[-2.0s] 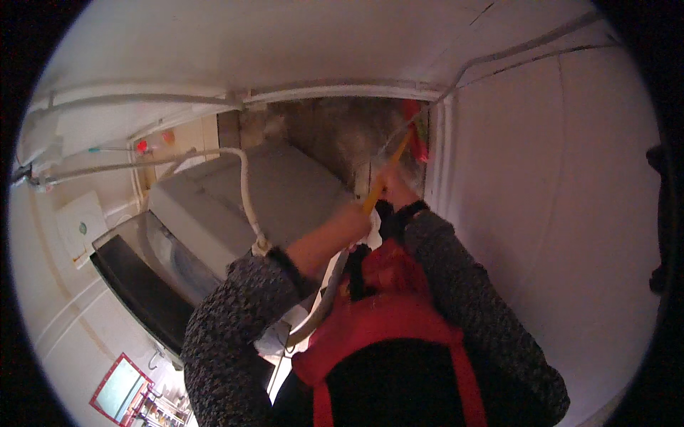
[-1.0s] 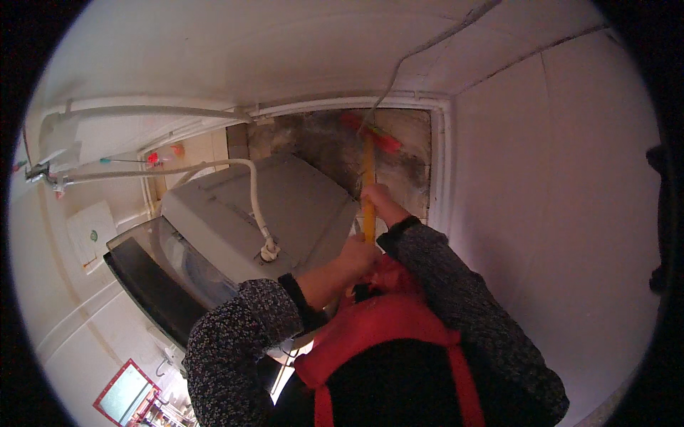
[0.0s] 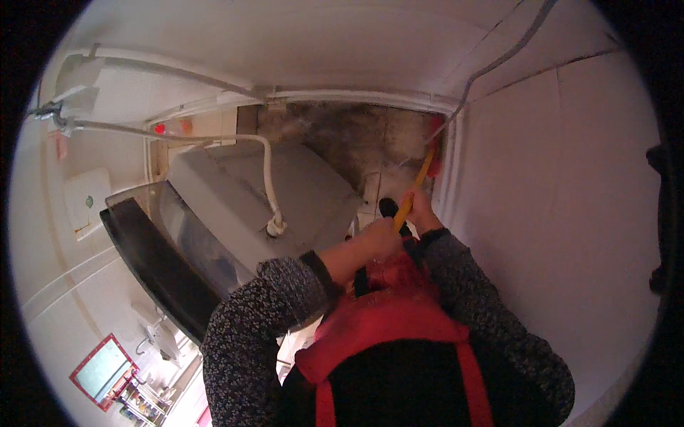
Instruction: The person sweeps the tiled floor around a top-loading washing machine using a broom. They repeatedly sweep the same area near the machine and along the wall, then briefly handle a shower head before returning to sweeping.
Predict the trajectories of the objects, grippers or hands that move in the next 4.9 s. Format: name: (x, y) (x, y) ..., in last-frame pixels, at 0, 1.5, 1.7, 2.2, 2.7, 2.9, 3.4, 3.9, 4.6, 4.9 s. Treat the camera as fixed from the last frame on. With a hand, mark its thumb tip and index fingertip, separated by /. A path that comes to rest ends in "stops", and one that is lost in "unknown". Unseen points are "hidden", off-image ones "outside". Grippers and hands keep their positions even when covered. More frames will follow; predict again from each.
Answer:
red broom with yellow handle: (423, 171) (410, 153) (386, 146) (422, 176) (426, 156) (424, 173) (427, 160) (420, 178) (424, 181) (405, 164)
left hand: (398, 248)/(394, 231) (412, 201)/(406, 192) (408, 203)/(403, 195) (431, 233)/(429, 226) (419, 223)/(418, 215) (411, 235)/(409, 229) (425, 214)/(424, 207) (406, 229)/(404, 220) stops
right hand: (408, 188)/(407, 191) (400, 169)/(401, 167) (387, 160)/(382, 166) (406, 207)/(409, 194) (418, 175)/(417, 179) (413, 186)/(414, 193) (420, 178)/(419, 176) (406, 190)/(406, 194) (408, 192)/(407, 195) (392, 191)/(393, 183)

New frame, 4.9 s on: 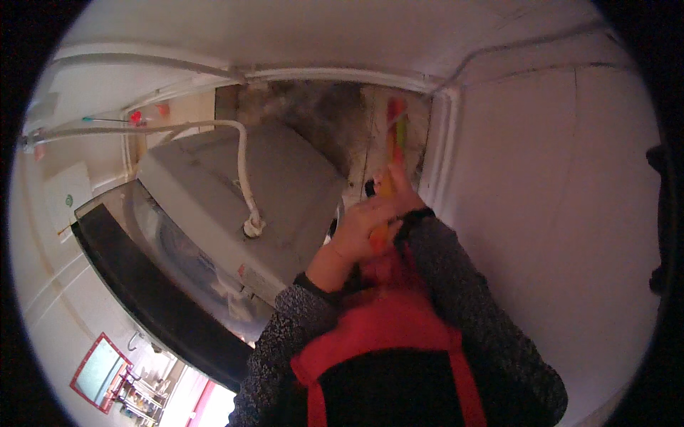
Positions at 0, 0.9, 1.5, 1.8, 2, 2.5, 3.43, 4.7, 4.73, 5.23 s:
red broom with yellow handle: (397, 153) (412, 166) (406, 147) (412, 137) (402, 147) (415, 153) (344, 149) (388, 201) (391, 207) (386, 243)
left hand: (400, 228)/(396, 221) (398, 235)/(397, 228) (410, 226)/(412, 217) (412, 197)/(409, 190) (420, 217)/(420, 210) (427, 238)/(426, 228) (399, 232)/(391, 226) (375, 295)/(378, 285) (367, 297)/(371, 286) (319, 310)/(321, 304)
right hand: (381, 179)/(382, 171) (401, 174)/(398, 181) (400, 165)/(398, 170) (406, 155)/(406, 156) (399, 161)/(398, 162) (418, 161)/(416, 166) (365, 162)/(361, 163) (393, 212)/(395, 219) (395, 218)/(397, 225) (383, 248)/(384, 254)

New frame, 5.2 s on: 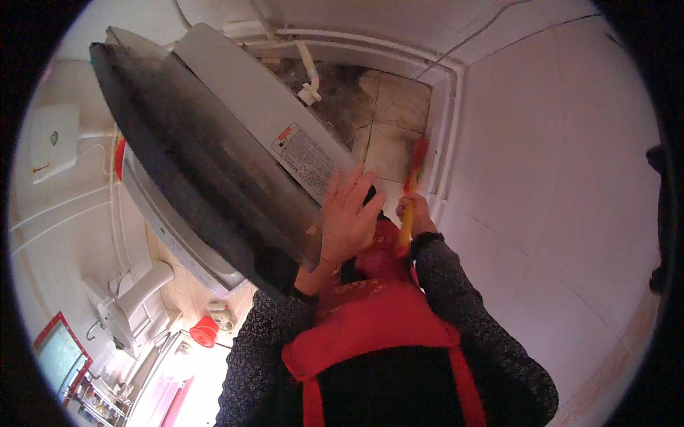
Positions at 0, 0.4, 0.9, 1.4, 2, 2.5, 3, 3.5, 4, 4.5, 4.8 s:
red broom with yellow handle: (411, 187) (420, 144) (434, 189) (447, 141) (446, 137) (419, 143) (421, 155) (389, 132) (429, 141) (382, 111) (386, 129)
left hand: (373, 213)/(381, 195) (370, 184)/(366, 158) (371, 166)/(362, 138) (372, 171)/(363, 140) stops
right hand: (408, 193)/(410, 199) (432, 167)/(429, 167) (439, 197)/(442, 204) (450, 153)/(451, 157) (451, 146)/(452, 151) (415, 154)/(414, 159) (426, 170)/(427, 176) (393, 151)/(391, 150) (434, 157)/(433, 162) (382, 120)/(383, 127) (393, 147)/(395, 155)

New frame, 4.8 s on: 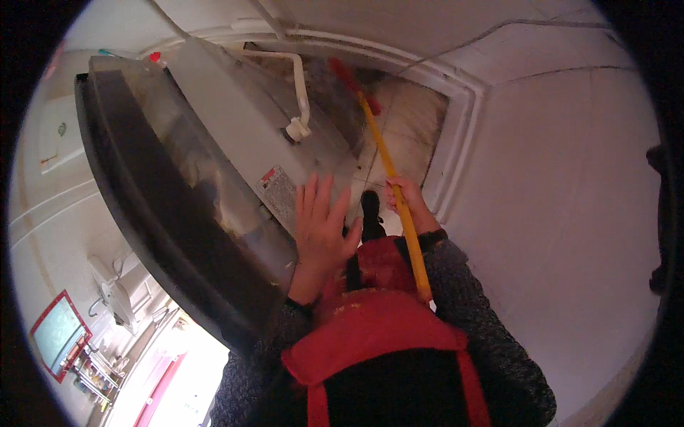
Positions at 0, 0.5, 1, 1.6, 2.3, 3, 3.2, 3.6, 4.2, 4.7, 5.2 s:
red broom with yellow handle: (385, 157) (418, 195) (396, 255) (388, 273) (388, 211) (397, 228) (391, 194) (402, 213) (400, 184) (390, 165) (392, 166)
left hand: (356, 218)/(346, 191) (355, 215)/(346, 190) (356, 196)/(352, 175) (354, 196)/(348, 173) (356, 200)/(350, 175) (355, 204)/(349, 180) (353, 201)/(347, 178) (351, 207)/(347, 182) (355, 212)/(350, 185) stops
right hand: (390, 177)/(391, 185) (418, 207)/(415, 211) (395, 291)/(389, 292) (378, 343)/(381, 336) (388, 271)/(394, 260) (398, 299)/(406, 284) (395, 255)/(402, 243) (401, 291)/(405, 282) (398, 255)/(405, 246) (392, 228)/(397, 222) (396, 229)/(398, 228)

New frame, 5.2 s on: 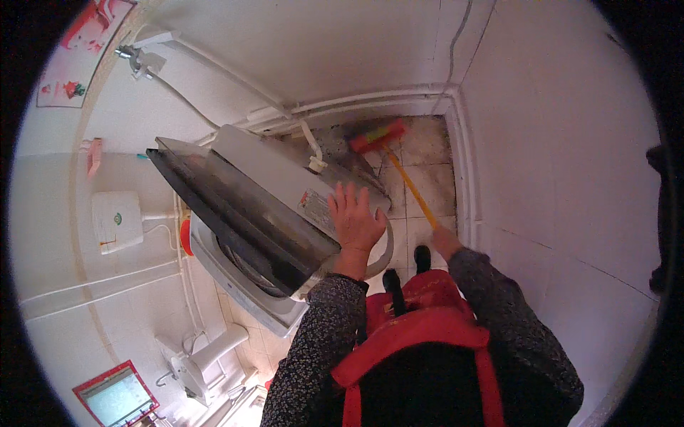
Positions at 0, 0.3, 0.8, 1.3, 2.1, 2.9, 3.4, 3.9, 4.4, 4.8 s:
red broom with yellow handle: (409, 184) (414, 194) (399, 180) (399, 179) (427, 170) (449, 176) (451, 201) (459, 246) (432, 199) (429, 209)
right hand: (434, 235)/(436, 235) (446, 251)/(448, 241) (427, 230)/(430, 224) (424, 234)/(428, 232) (452, 233)/(453, 237) (472, 241)/(472, 240) (474, 263)/(474, 262) (481, 315)/(486, 317) (461, 257)/(464, 257) (461, 264)/(464, 266)

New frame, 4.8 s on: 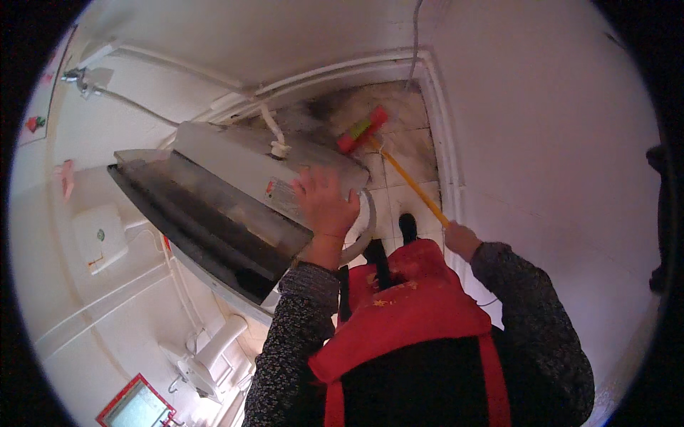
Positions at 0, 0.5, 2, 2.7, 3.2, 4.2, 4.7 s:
red broom with yellow handle: (408, 179) (389, 163) (408, 178) (344, 146) (399, 160) (380, 156) (364, 146)
right hand: (447, 234)/(450, 235) (440, 216)/(443, 215) (453, 236)/(457, 236) (385, 188)/(387, 187) (437, 214)/(440, 221) (430, 211)/(431, 214) (411, 193)/(408, 179)

